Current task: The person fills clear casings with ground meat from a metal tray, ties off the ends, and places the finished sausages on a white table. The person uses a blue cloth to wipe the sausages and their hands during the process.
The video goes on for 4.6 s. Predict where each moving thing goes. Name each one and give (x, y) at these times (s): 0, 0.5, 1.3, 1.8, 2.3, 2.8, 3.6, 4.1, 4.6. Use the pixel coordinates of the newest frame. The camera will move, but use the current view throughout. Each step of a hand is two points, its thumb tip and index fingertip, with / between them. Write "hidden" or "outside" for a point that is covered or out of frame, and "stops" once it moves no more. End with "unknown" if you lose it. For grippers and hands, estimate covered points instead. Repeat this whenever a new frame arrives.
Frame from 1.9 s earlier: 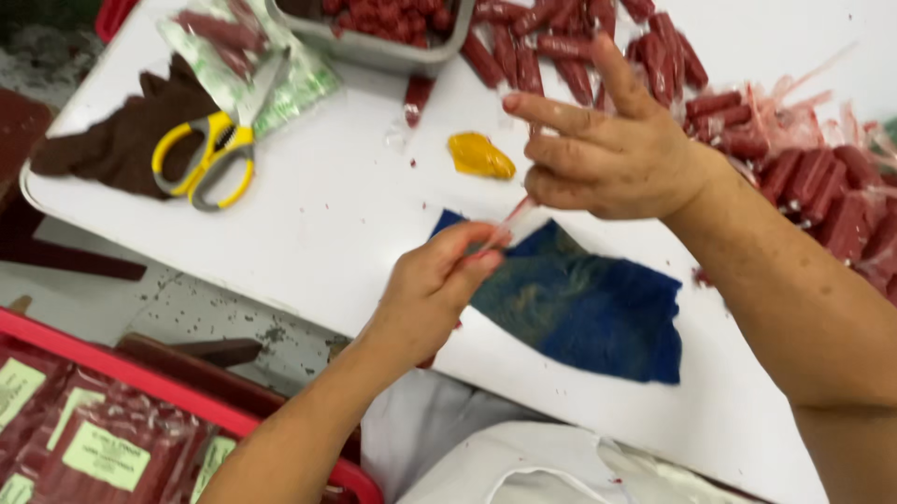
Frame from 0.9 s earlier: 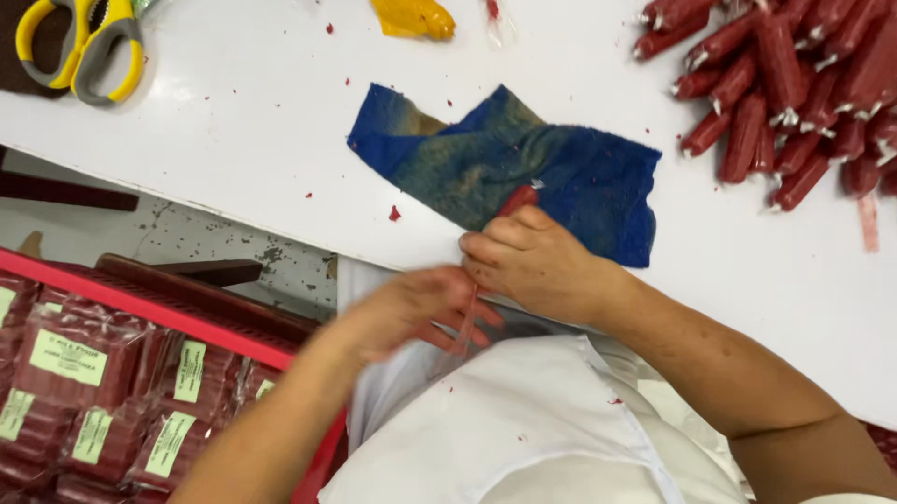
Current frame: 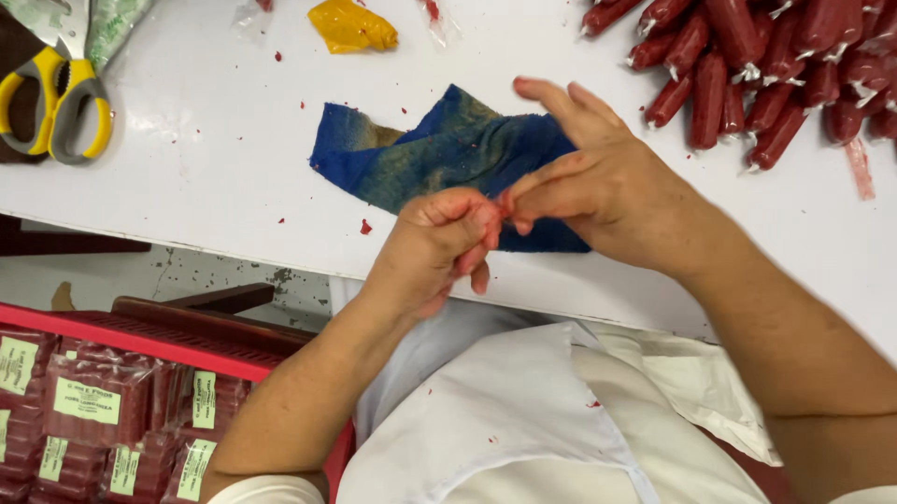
red sausage in clear casing: (513, 213) (557, 172) (625, 108) hidden hidden hidden hidden hidden hidden
red sausage in clear casing: hidden hidden outside (451, 20) (431, 161) (371, 194) (157, 197) (108, 22) (455, 196)
left hand: (501, 220)/(491, 244) (524, 235)/(494, 229) outside outside (480, 174)/(457, 191) (450, 203)/(420, 204) (278, 150)/(311, 132) (210, 17)/(245, 43) (346, 253)/(385, 262)
right hand: (532, 202)/(516, 222) (501, 224)/(498, 213) (595, 53)/(586, 72) (521, 85)/outside (481, 191)/(435, 104) (435, 159)/(444, 173) outside (249, 63)/(266, 91) (444, 260)/(443, 261)

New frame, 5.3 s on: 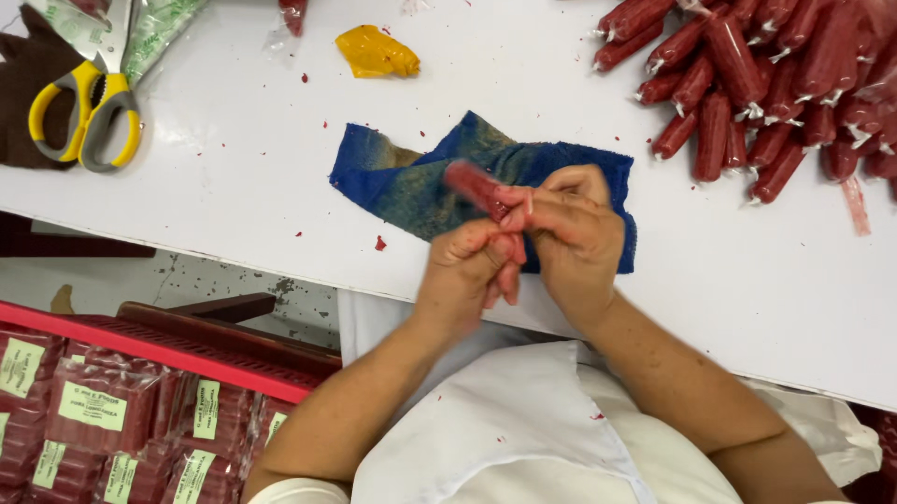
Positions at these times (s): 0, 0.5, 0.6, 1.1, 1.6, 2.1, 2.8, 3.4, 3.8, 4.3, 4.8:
red sausage in clear casing: outside outside outside outside outside (508, 74) (477, 226) (452, 223) (356, 160) (201, 59) hidden
left hand: (508, 237)/(516, 253) (546, 278)/(512, 230) (545, 254)/(502, 234) (553, 206)/(561, 205) outside (516, 84)/(480, 27) (495, 234)/(494, 244) (467, 231)/(462, 231) (388, 129)/(408, 91) (247, 62)/(259, 44) (358, 259)/(379, 231)
right hand: (513, 217)/(511, 226) (529, 233)/(515, 241) (534, 234)/(510, 225) (521, 208)/(527, 186) (739, 12)/outside (633, 42)/(566, 32) (528, 206)/(491, 189) (471, 185)/(484, 198) (386, 72)/(411, 91) (242, 4)/(223, 19) (489, 208)/(487, 213)

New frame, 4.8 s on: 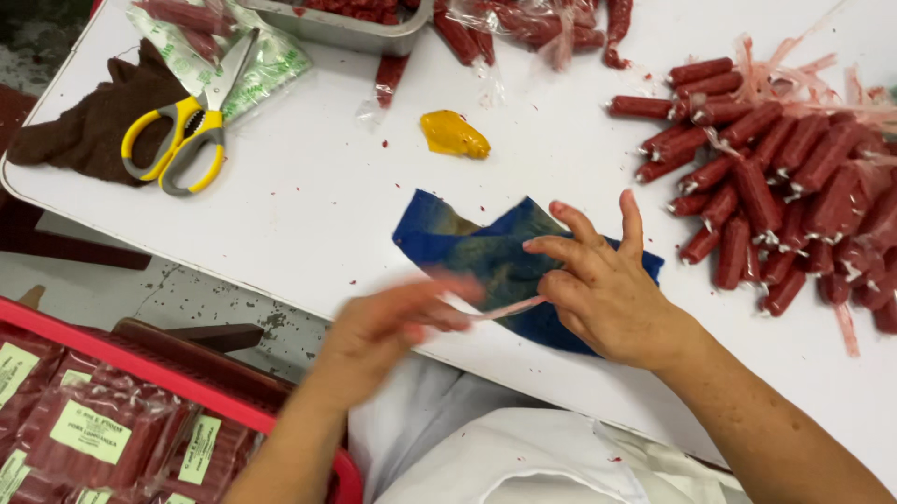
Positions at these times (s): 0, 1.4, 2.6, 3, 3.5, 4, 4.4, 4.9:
red sausage in clear casing: (390, 74) (390, 74) (390, 74) (401, 50) (529, 239) (547, 253) (571, 312) (553, 300)
left hand: (440, 325)/(455, 300) (581, 316)/(569, 298) (380, 115)/(344, 92) (370, 89)/(383, 82) (458, 143)/(469, 94) (559, 242)/(542, 151) (574, 266)/(601, 229) (568, 318)/(565, 295)
right hand: (547, 291)/(542, 294) (589, 319)/(581, 302) (745, 160)/(732, 119) (507, 211)/(503, 161) (601, 111)/(560, 97) (580, 190)/(533, 220) (683, 209)/(635, 231) (590, 339)/(566, 262)

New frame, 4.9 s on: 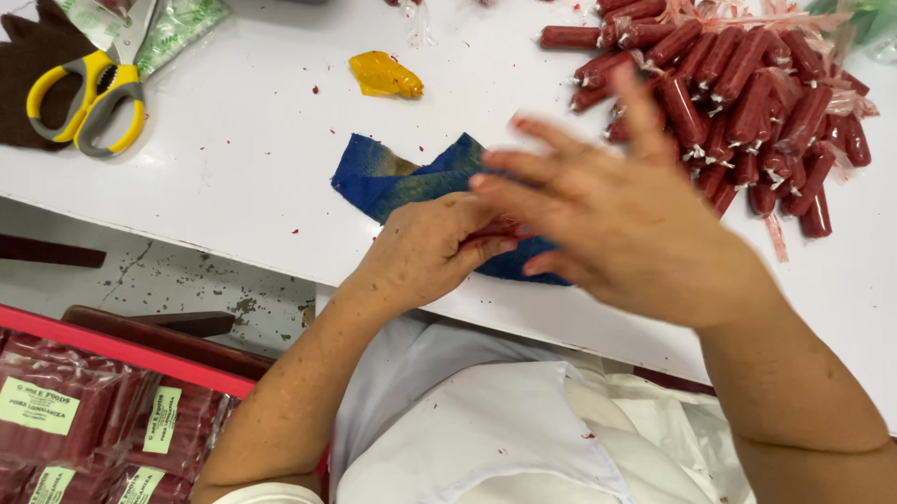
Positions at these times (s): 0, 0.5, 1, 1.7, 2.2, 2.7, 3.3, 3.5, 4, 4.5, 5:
red sausage in clear casing: (493, 230) (400, 236) (291, 193) (446, 168) (469, 244) (512, 377) (465, 190) (489, 209) hidden hidden hidden
left hand: (505, 241)/(503, 222) (413, 242)/(388, 246) (311, 142)/(334, 155) (377, 120)/(393, 123) (435, 303)/(446, 315) (479, 337)/(499, 346) (480, 237)/(482, 252) (482, 248)/(489, 260) (541, 260)/(515, 226) (529, 231)/(499, 235) (491, 130)/(487, 129)
right hand: (520, 252)/(485, 174) (458, 165)/(464, 195) outside (421, 128)/(435, 150) (437, 302)/(436, 299) (546, 350)/(552, 364) (500, 216)/(487, 220) (517, 226)/(497, 243) (539, 238)/(516, 241) (518, 237)/(542, 192) (528, 216)/(520, 211)

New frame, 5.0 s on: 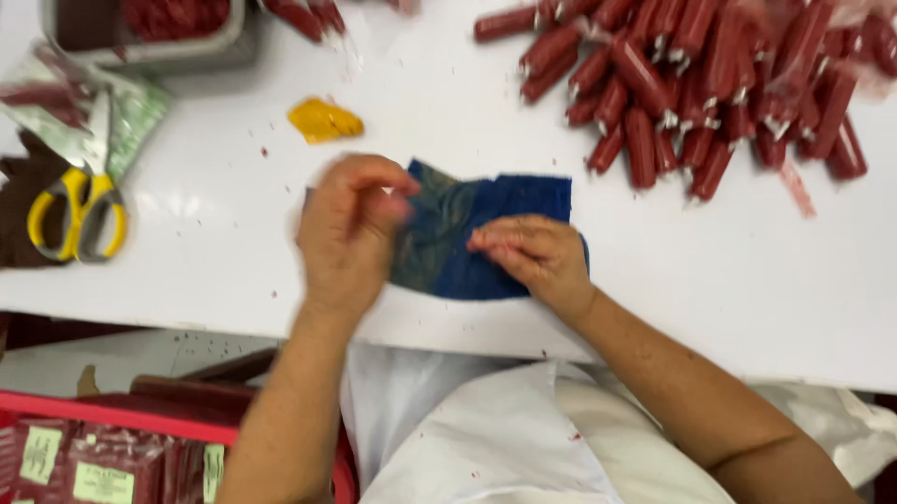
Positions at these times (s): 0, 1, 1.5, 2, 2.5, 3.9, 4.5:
red sausage in clear casing: hidden outside (421, 225) (372, 250) (339, 245) hidden (435, 290)
left hand: (398, 194)/(403, 187) outside (442, 239)/(433, 251) (406, 252)/(384, 252) (364, 264)/(357, 179) (320, 238)/(332, 256) (435, 366)/(442, 373)
right hand: (488, 245)/(480, 241) (542, 164)/(547, 100) (462, 225)/(426, 158) (401, 214)/(404, 236) (370, 204)/(384, 213) (413, 216)/(408, 241) (451, 342)/(445, 359)

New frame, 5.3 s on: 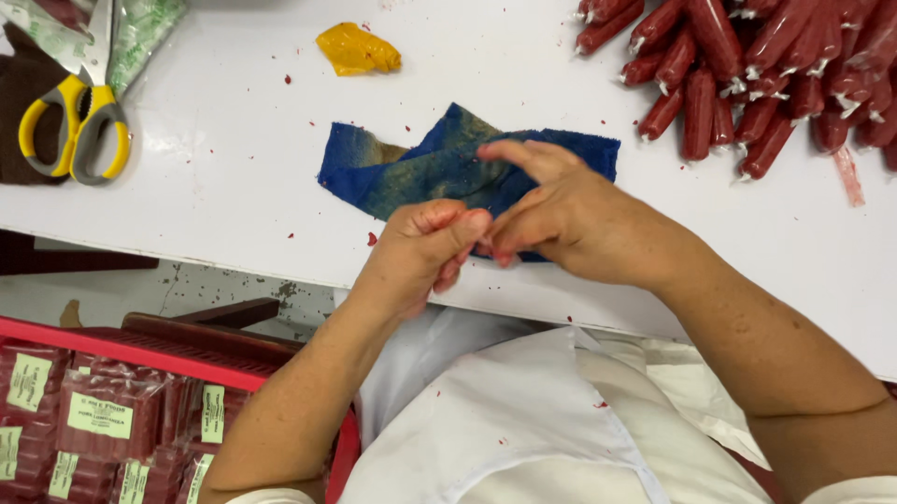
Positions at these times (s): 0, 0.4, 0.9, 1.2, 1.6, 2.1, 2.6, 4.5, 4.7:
red sausage in clear casing: hidden hidden hidden hidden outside (523, 105) (505, 172) (284, 270) hidden
left hand: (482, 219)/(460, 249) (510, 231)/(473, 214) (501, 200)/(510, 203) (473, 25)/(490, 31) outside outside (507, 194)/(513, 186) (295, 186)/(316, 163) (272, 143)/(285, 126)
right hand: (499, 235)/(500, 254) (498, 222)/(478, 206) (489, 203)/(485, 165) (557, 126)/(547, 125) (640, 73)/(642, 11) (511, 30)/outside (609, 69)/(611, 5) outside unknown

